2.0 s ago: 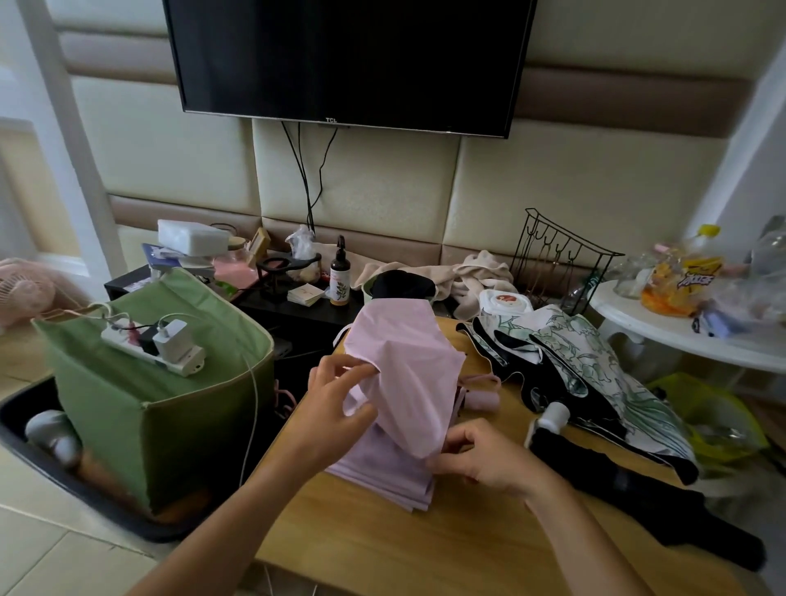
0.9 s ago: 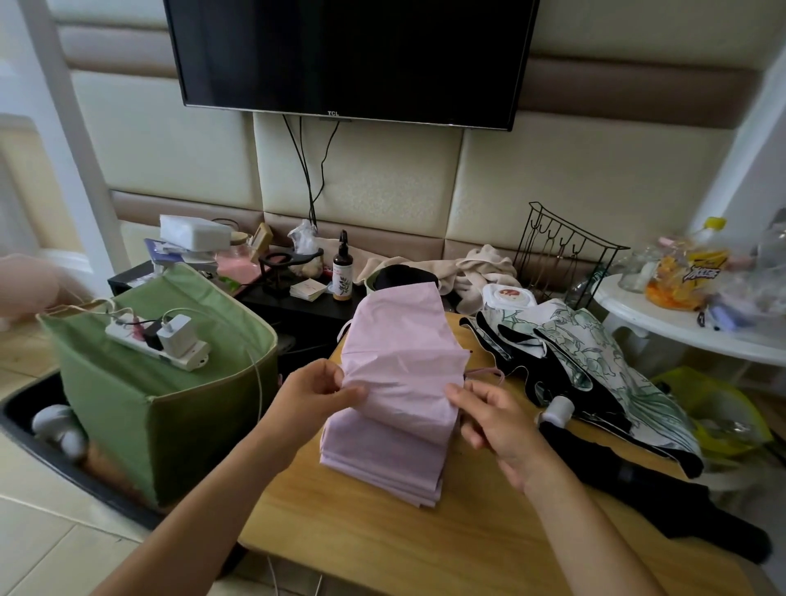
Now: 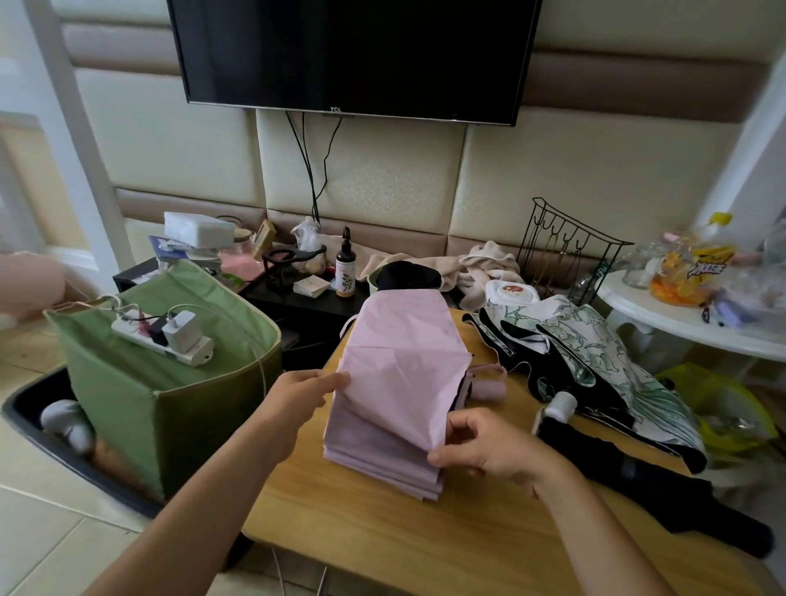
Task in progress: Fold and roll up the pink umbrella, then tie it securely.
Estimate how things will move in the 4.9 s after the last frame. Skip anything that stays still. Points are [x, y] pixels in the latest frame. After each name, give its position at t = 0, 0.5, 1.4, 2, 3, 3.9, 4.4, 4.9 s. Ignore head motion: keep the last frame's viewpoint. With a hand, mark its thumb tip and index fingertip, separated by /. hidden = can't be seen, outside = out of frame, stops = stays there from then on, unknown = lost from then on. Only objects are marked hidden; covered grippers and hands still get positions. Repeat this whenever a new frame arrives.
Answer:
pink folding umbrella: [400, 382] [400, 385] [405, 388] [397, 390] [396, 387] [399, 401] stops
left hand: [351, 371]/[351, 383] [351, 408]/[332, 401] [408, 441]/[401, 385] [415, 455]/[406, 390] [414, 456]/[404, 389] [360, 384]/[342, 417] [369, 371]/[363, 393] [364, 363]/[362, 364]
right hand: [426, 460]/[434, 451] [426, 457]/[440, 459] [422, 468]/[452, 479] [441, 351]/[456, 332] [430, 341]/[423, 319] [433, 459]/[447, 436] [433, 418]/[435, 421] [447, 410]/[444, 394]

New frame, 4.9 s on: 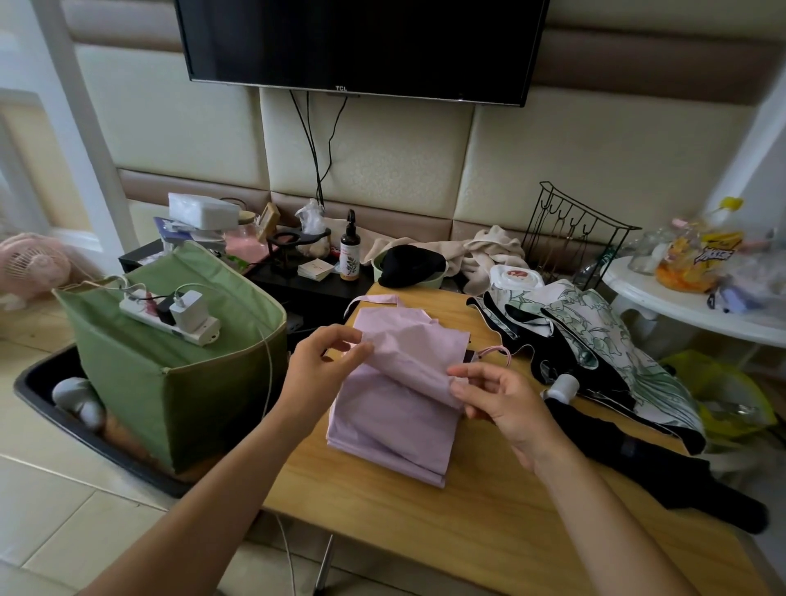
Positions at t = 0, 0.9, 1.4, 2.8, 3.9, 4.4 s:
left hand: [370, 342]/[368, 343] [353, 393]/[325, 396] [385, 378]/[375, 339] [421, 450]/[411, 382] [369, 344]/[364, 370] [348, 380]/[343, 382]
right hand: [451, 388]/[448, 373] [438, 446]/[441, 440] [442, 462]/[448, 455] [439, 316]/[466, 298] [429, 439]/[407, 430] [427, 425]/[442, 405]

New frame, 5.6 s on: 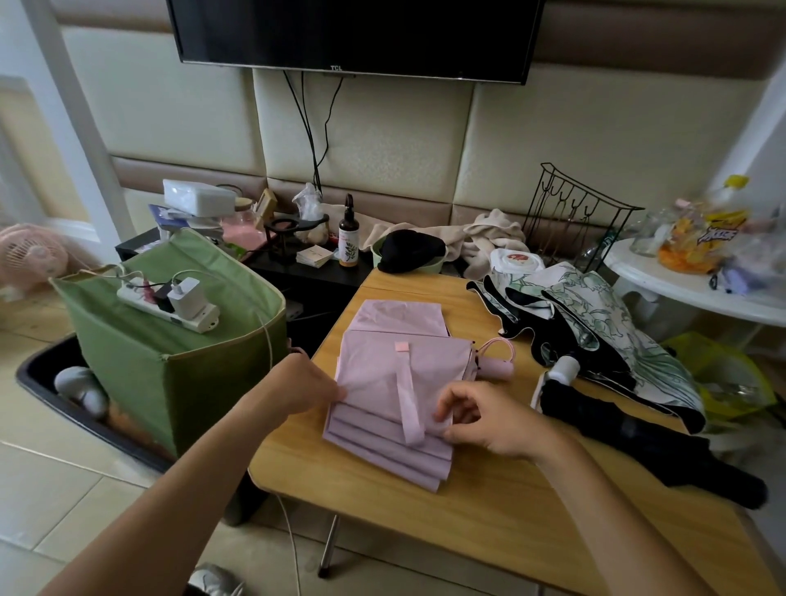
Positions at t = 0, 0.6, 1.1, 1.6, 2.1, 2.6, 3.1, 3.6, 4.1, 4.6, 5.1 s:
left hand: [344, 390]/[335, 390] [341, 393]/[327, 402] [347, 386]/[336, 394] [335, 382]/[321, 379] [412, 409]/[403, 355] [418, 418]/[405, 358] [419, 416]/[405, 356] [417, 417]/[404, 356] [417, 416]/[406, 358] [417, 415]/[406, 357] [354, 324]/[356, 316]
right hand: [441, 440]/[438, 419] [439, 505]/[403, 506] [442, 402]/[459, 422] [431, 440]/[452, 440] [436, 375]/[447, 382] [440, 340]/[438, 339] [426, 311]/[443, 306] [431, 304]/[449, 290] [437, 304]/[443, 302] [453, 280]/[447, 270] [454, 322]/[451, 315]

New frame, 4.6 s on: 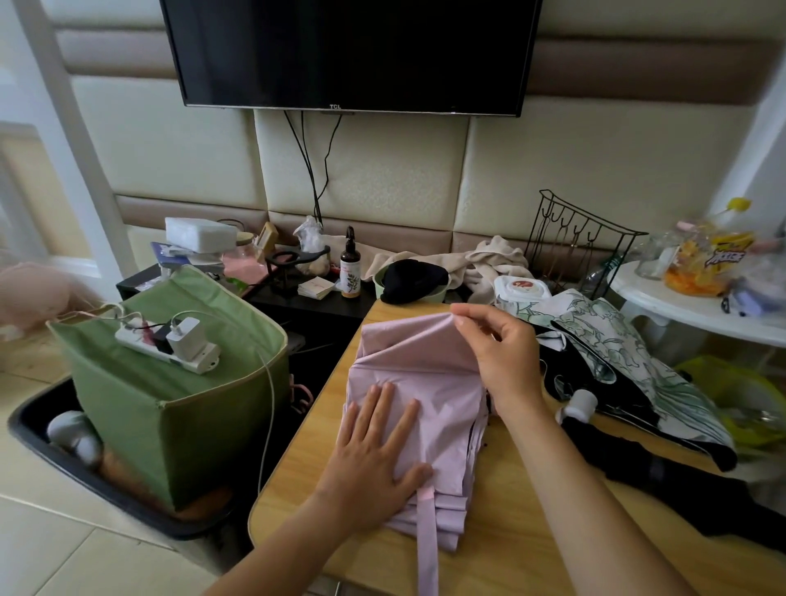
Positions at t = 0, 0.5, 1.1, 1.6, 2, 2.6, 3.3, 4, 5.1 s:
pink folding umbrella: [420, 418] [412, 425] [415, 430] [412, 428] [412, 429] [408, 436] [410, 437] [418, 441] [414, 446]
left hand: [428, 461]/[415, 398] [359, 365]/[361, 355] [369, 357]/[358, 345] [355, 337]/[335, 320] [359, 340]/[352, 324] [357, 398]/[346, 400] [348, 409]/[340, 383] [428, 454]/[409, 395] [414, 469]/[396, 410]
right hand: [461, 317]/[454, 307] [464, 360]/[460, 353] [471, 353]/[468, 345] [468, 343]/[466, 336] [470, 346]/[468, 336] [453, 436]/[456, 412] [463, 469]/[462, 468] [442, 389]/[434, 381] [412, 471]/[422, 392]

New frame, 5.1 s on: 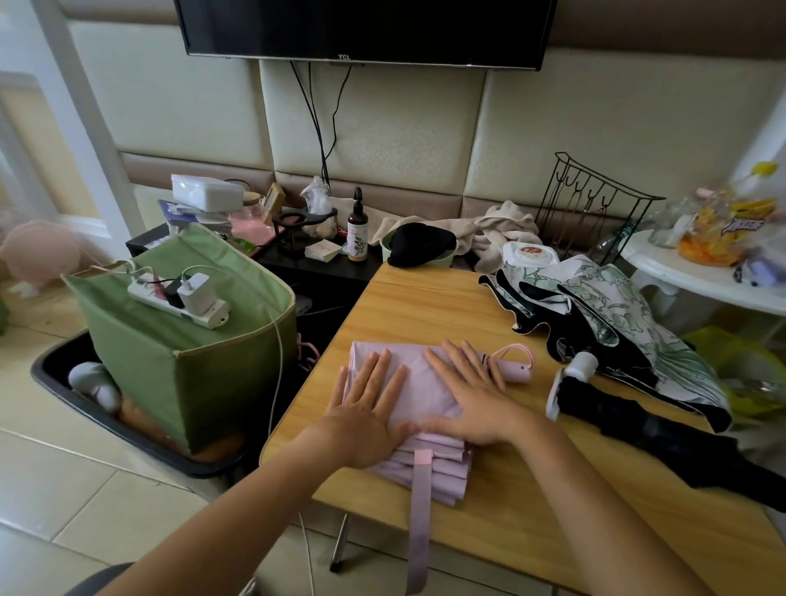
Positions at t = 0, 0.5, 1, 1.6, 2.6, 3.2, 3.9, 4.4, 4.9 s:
left hand: [416, 419]/[401, 365] [420, 433]/[395, 375] [365, 327]/[366, 342] [417, 389]/[394, 339] [416, 357]/[401, 340] [418, 387]/[396, 346] [417, 406]/[401, 344] [396, 394]/[399, 348] [401, 385]/[395, 358]
right hand: [415, 420]/[426, 349] [412, 341]/[413, 341] [414, 345]/[420, 352] [439, 355]/[451, 358] [491, 388]/[473, 348] [484, 380]/[491, 379] [488, 356]/[461, 338] [426, 396]/[433, 359] [424, 385]/[425, 356]

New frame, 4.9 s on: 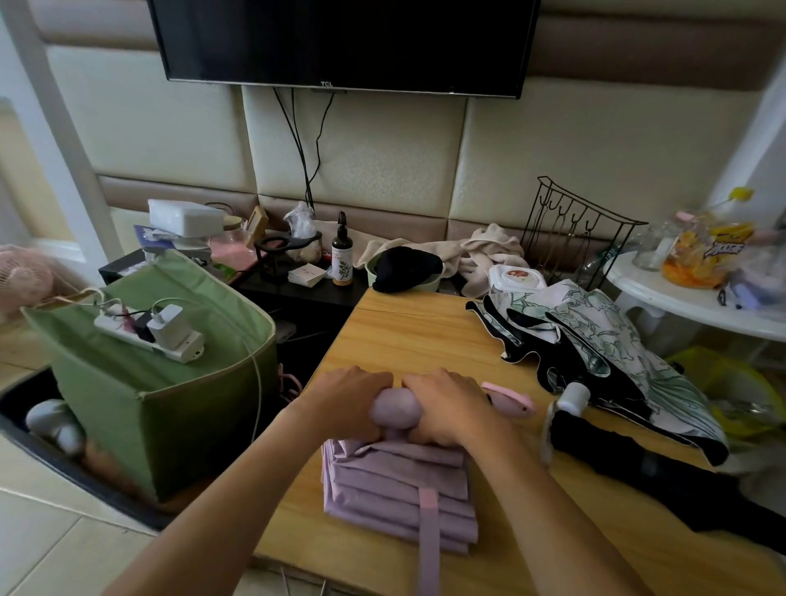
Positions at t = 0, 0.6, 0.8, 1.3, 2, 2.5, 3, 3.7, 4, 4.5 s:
pink folding umbrella: [395, 435] [392, 457] [393, 463] [410, 441] [409, 414] [409, 405] [415, 409] [405, 399] [412, 414] [403, 414]
left hand: [386, 424]/[380, 395] [369, 456]/[375, 441] [373, 466]/[378, 450] [392, 456]/[379, 424] [392, 432]/[383, 391] [388, 429]/[377, 402] [409, 437]/[380, 399] [368, 430]/[369, 406] [370, 430]/[372, 403] [368, 444]/[370, 415]
right hand: [410, 425]/[411, 393] [413, 463]/[413, 405] [421, 458]/[413, 410] [436, 433]/[433, 407] [450, 397]/[438, 391] [442, 400]/[426, 363] [441, 410]/[447, 395] [448, 400]/[443, 386] [447, 433]/[451, 418] [452, 416]/[444, 407]

